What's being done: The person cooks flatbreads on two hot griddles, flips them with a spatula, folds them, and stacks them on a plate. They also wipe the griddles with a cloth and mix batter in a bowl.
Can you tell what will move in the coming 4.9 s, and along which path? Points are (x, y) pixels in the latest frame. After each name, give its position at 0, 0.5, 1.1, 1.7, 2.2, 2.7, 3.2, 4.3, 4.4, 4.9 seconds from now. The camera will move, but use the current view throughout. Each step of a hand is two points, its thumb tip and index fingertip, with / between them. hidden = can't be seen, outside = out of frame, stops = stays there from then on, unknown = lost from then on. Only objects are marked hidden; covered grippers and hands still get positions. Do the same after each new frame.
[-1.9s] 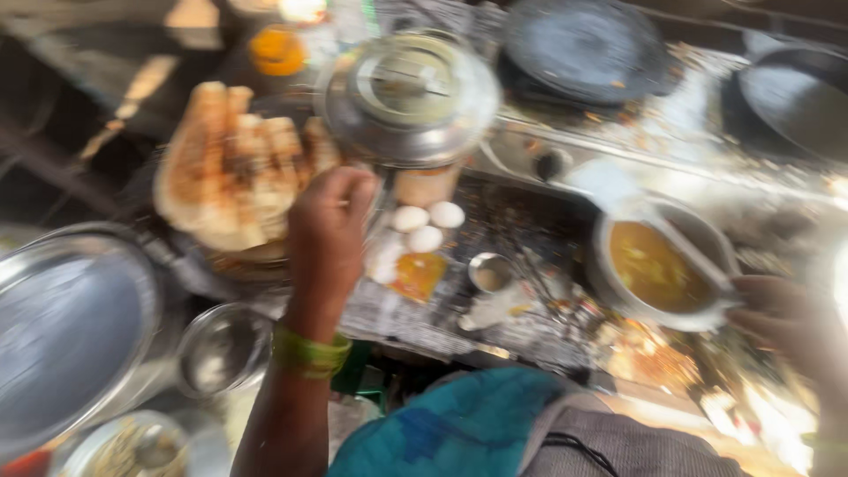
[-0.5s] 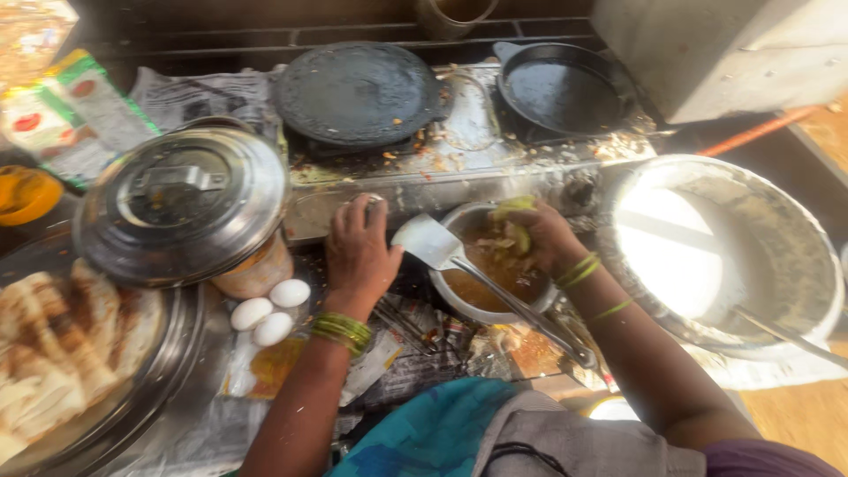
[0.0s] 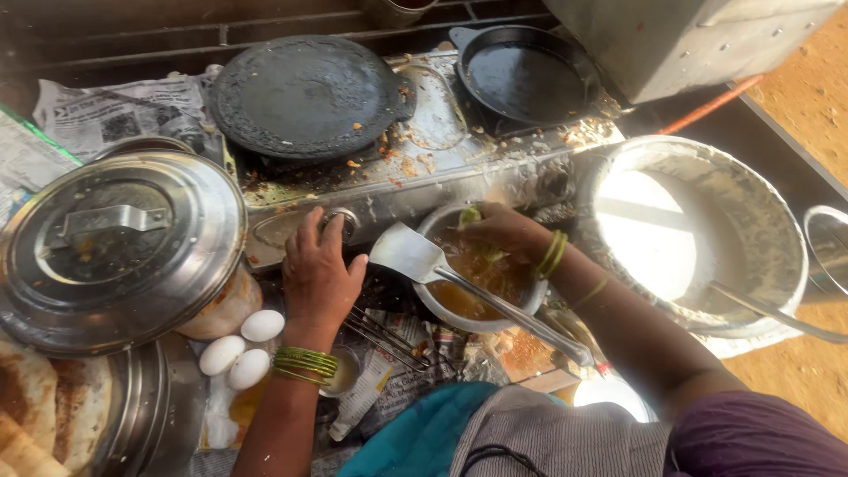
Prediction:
yellow-green cloth: (477, 233) (444, 156) (410, 76) (365, 45) (364, 52) (383, 80) (243, 64) (416, 140) (421, 136) (402, 63)
flat black round griddle: (307, 97) (313, 112) (311, 102) (312, 108) (345, 114) (323, 133) (295, 138) (307, 100) (314, 97) (312, 117)
domed steel lid with handle: (117, 248) (117, 248) (117, 248) (117, 248) (117, 248) (117, 248) (138, 263) (150, 246) stops
left hand: (363, 257)/(338, 215) (356, 247)/(333, 210) (347, 240)/(329, 205) (286, 342)/(262, 311) (253, 321)/(227, 295) (121, 232)/(96, 195) (120, 228)/(133, 229) (253, 72)/(258, 61) (263, 65)/(255, 48) (208, 65)/(157, 41)
right hand: (457, 221)/(454, 223) (328, 77)/(323, 78) (403, 83)/(401, 79) (364, 43)/(363, 37) (363, 51)/(366, 49) (370, 75)/(381, 70) (258, 74)/(248, 68) (422, 151)/(422, 134) (426, 149)/(427, 134) (405, 68)/(402, 60)

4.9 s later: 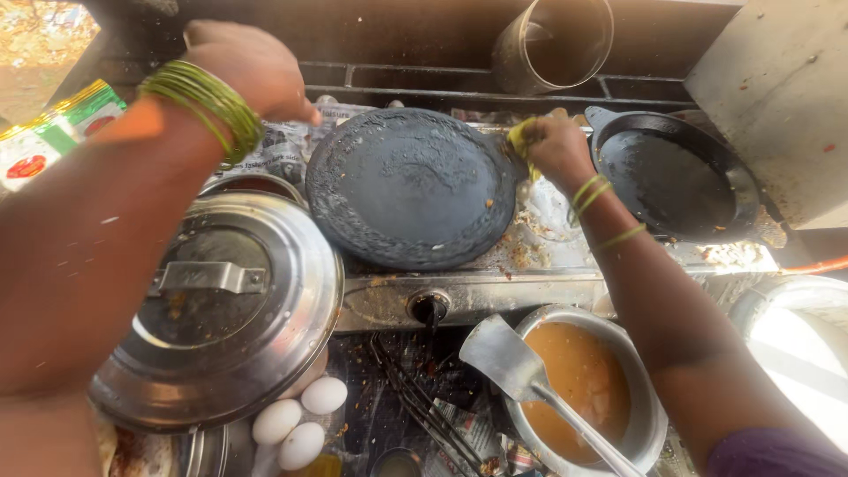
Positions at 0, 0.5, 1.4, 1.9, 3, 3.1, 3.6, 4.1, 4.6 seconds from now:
yellow-green cloth: (522, 143) (438, 71) (297, 161) hidden hidden hidden hidden hidden hidden
flat black round griddle: (411, 188) (391, 178) (404, 211) (434, 214) stops
domed steel lid with handle: (212, 305) (212, 305) (212, 305) (203, 287) (422, 178) stops
black stove knob: (428, 306) (428, 306) (428, 306) (428, 306) (435, 304) (436, 297) (449, 269) (431, 287) (418, 324)
left hand: (319, 127)/(270, 91) (293, 128)/(277, 114) (179, 255)/(146, 196) (179, 308)/(178, 276) (347, 427)/(311, 380) outside outside outside outside
right hand: (523, 148)/(520, 138) (453, 73)/(442, 68) (308, 158)/(310, 166) (570, 398)/(547, 382) (427, 345)/(454, 335) (430, 337)/(463, 327) (431, 324)/(455, 306) (437, 340)/(454, 311) (424, 402)/(428, 357)

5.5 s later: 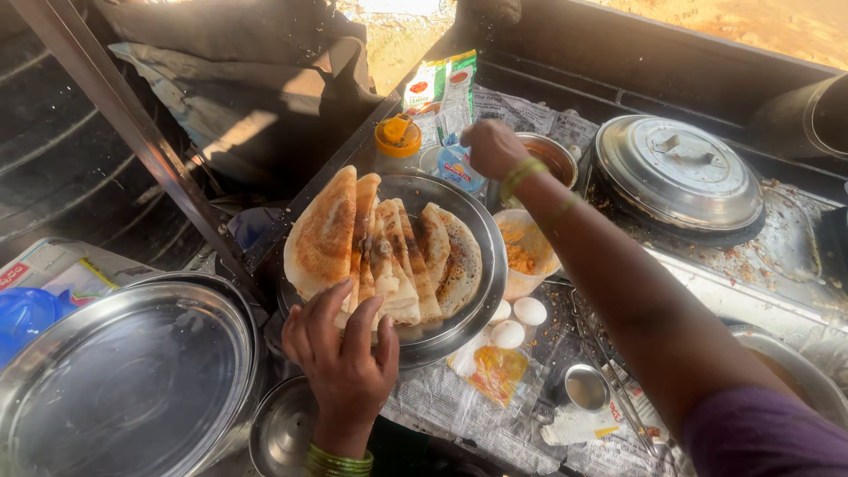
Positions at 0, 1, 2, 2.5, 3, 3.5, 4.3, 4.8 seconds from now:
left hand: (387, 320)/(376, 299) (487, 246)/(484, 247) (502, 265)/(491, 261) outside outside outside (583, 262)/(580, 245) (574, 313)/(570, 271)
right hand: (474, 150)/(460, 146) (461, 185)/(462, 174) (821, 179)/(810, 161) outside outside outside outside (496, 134)/(491, 138)

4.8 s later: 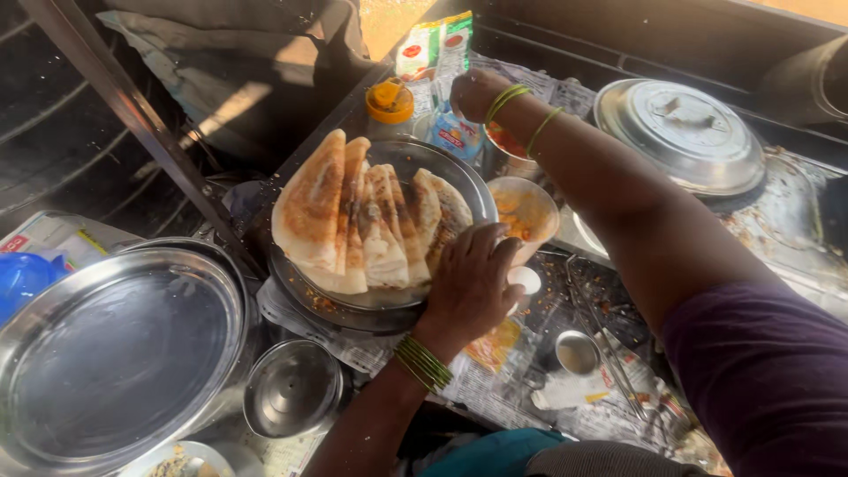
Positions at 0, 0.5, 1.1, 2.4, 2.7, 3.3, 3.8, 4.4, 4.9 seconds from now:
left hand: (518, 289)/(514, 246) (516, 262)/(498, 212) (542, 342)/(548, 328) (647, 369)/(649, 333) (609, 356)/(609, 324) (782, 393)/(795, 366) outside outside outside
right hand: (462, 107)/(457, 111) (467, 148)/(462, 142) (534, 104)/(522, 91) (701, 362)/(689, 351) (712, 375)/(719, 378) outside outside outside outside

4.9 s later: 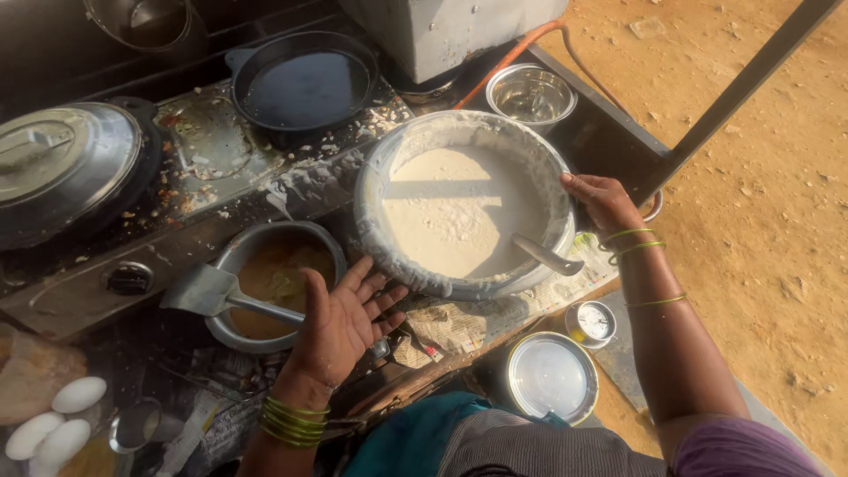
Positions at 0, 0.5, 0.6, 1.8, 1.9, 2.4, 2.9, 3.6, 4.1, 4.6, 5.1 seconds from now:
large metal batter pot: (466, 203) (503, 208) (483, 205) stops
yellow and red plastic packet: (90, 458) (90, 458) (90, 458) (121, 423) (124, 420) (349, 282) (523, 176) (503, 137) (504, 145) (479, 149) (476, 169)
left hand: (301, 271)/(370, 263) (324, 362)/(383, 322) (326, 410)/(328, 343) outside outside (136, 365)/(131, 367) (388, 228)/(373, 192) (394, 233)/(376, 200) (387, 231)/(362, 201) (383, 236)/(362, 210) (375, 236)/(362, 218)
right hand: (568, 176)/(558, 186) (511, 208)/(518, 205) (456, 221)/(462, 208) outside outside (341, 317)/(280, 354) (533, 210)/(527, 201) (532, 166)/(532, 162) (532, 169)/(534, 163) (519, 162)/(518, 160) (513, 177)/(511, 165)

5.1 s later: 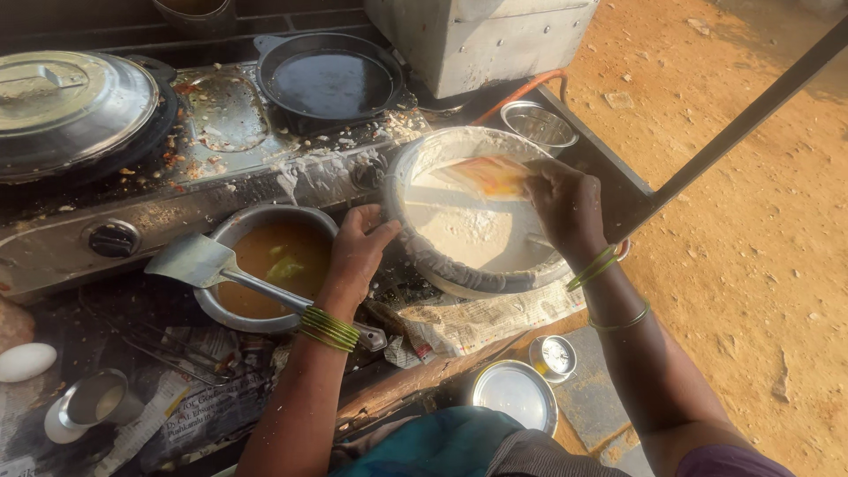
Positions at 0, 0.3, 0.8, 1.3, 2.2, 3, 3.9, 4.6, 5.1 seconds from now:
yellow and red plastic packet: (488, 178) (487, 180) (499, 167) (520, 138) (518, 132) (592, 175) hidden hidden hidden
left hand: (397, 220)/(382, 205) (386, 213)/(381, 208) (466, 190)/(453, 139) (496, 145)/(484, 129) (496, 144)/(484, 135) (449, 171)/(442, 117) (397, 221)/(386, 191) outside outside
right hand: (541, 174)/(538, 163) (543, 168)/(540, 163) (547, 155)/(544, 152) (603, 156)/(571, 150) (606, 147)/(559, 143) (623, 189)/(626, 184) (606, 231)/(581, 234) (287, 234)/(298, 230) (339, 194)/(339, 208)

